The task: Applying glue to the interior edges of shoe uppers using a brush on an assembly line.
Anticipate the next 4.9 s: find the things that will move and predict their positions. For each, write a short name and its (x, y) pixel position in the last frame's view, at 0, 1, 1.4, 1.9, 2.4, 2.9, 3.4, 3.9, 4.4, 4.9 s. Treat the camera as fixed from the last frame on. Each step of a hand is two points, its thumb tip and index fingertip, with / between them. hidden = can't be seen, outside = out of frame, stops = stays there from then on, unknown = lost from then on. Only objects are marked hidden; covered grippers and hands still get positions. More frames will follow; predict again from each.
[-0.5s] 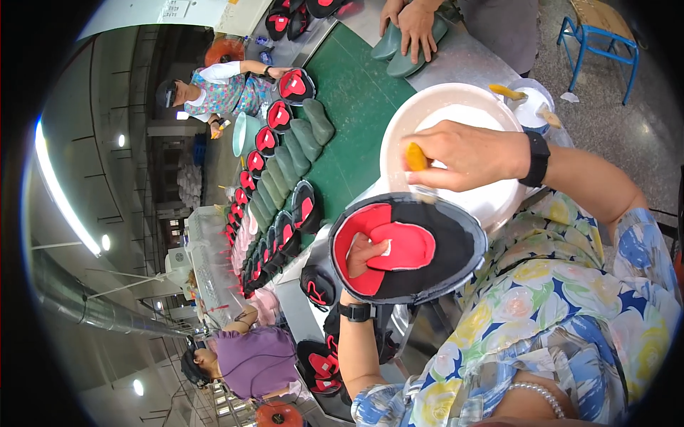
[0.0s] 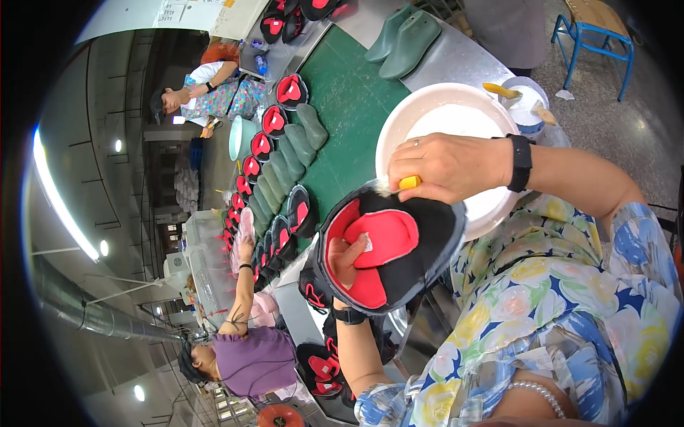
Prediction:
yellow-handled glue brush: (402, 185) (433, 147) (452, 147) (451, 152) (444, 165) (416, 131) (417, 173) (401, 161) (408, 160) (419, 169)
black shoe upper with red lining: (390, 246) (311, 203) (304, 200) stops
black shoe upper with red lining: (314, 290) (314, 290) (314, 290) (336, 279) (335, 277) (353, 212) (354, 194) (387, 245) (419, 243) (402, 236)
left hand: (364, 237)/(357, 220) (324, 212)/(305, 212) (299, 232)/(289, 225) (327, 281)/(321, 276) (317, 277)/(312, 263) (331, 212)/(328, 202) (333, 210)/(311, 200) (370, 230)/(368, 215) (401, 232)/(398, 217) (388, 227)/(379, 203)
right hand: (404, 199)/(400, 186) (439, 142)/(435, 136) (455, 138)/(452, 136) (447, 151)/(451, 147) (443, 173)/(441, 163) (406, 143)/(424, 126) (407, 163)/(420, 165) (405, 169)/(402, 155) (407, 177)/(410, 164) (421, 189)/(418, 174)

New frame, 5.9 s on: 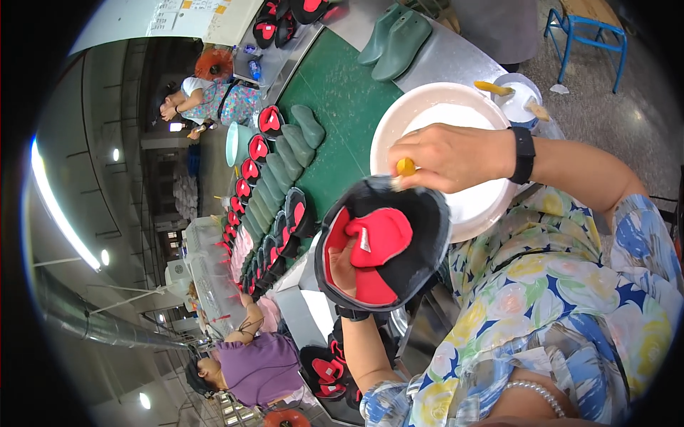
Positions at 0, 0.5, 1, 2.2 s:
yellow-handled glue brush: (403, 170) (417, 181) (452, 148) (440, 208)
black shoe upper with red lining: (382, 243) (349, 231) (316, 191) (300, 211)
black shoe upper with red lining: (352, 327) (352, 327) (352, 327) (334, 265)
left hand: (350, 240)/(342, 220) (319, 243)/(313, 225) (323, 203)/(307, 207) (326, 264)/(315, 247)
right hand: (412, 187)/(405, 173) (418, 191)/(416, 181) (459, 144)/(453, 136) (447, 203)/(441, 195)

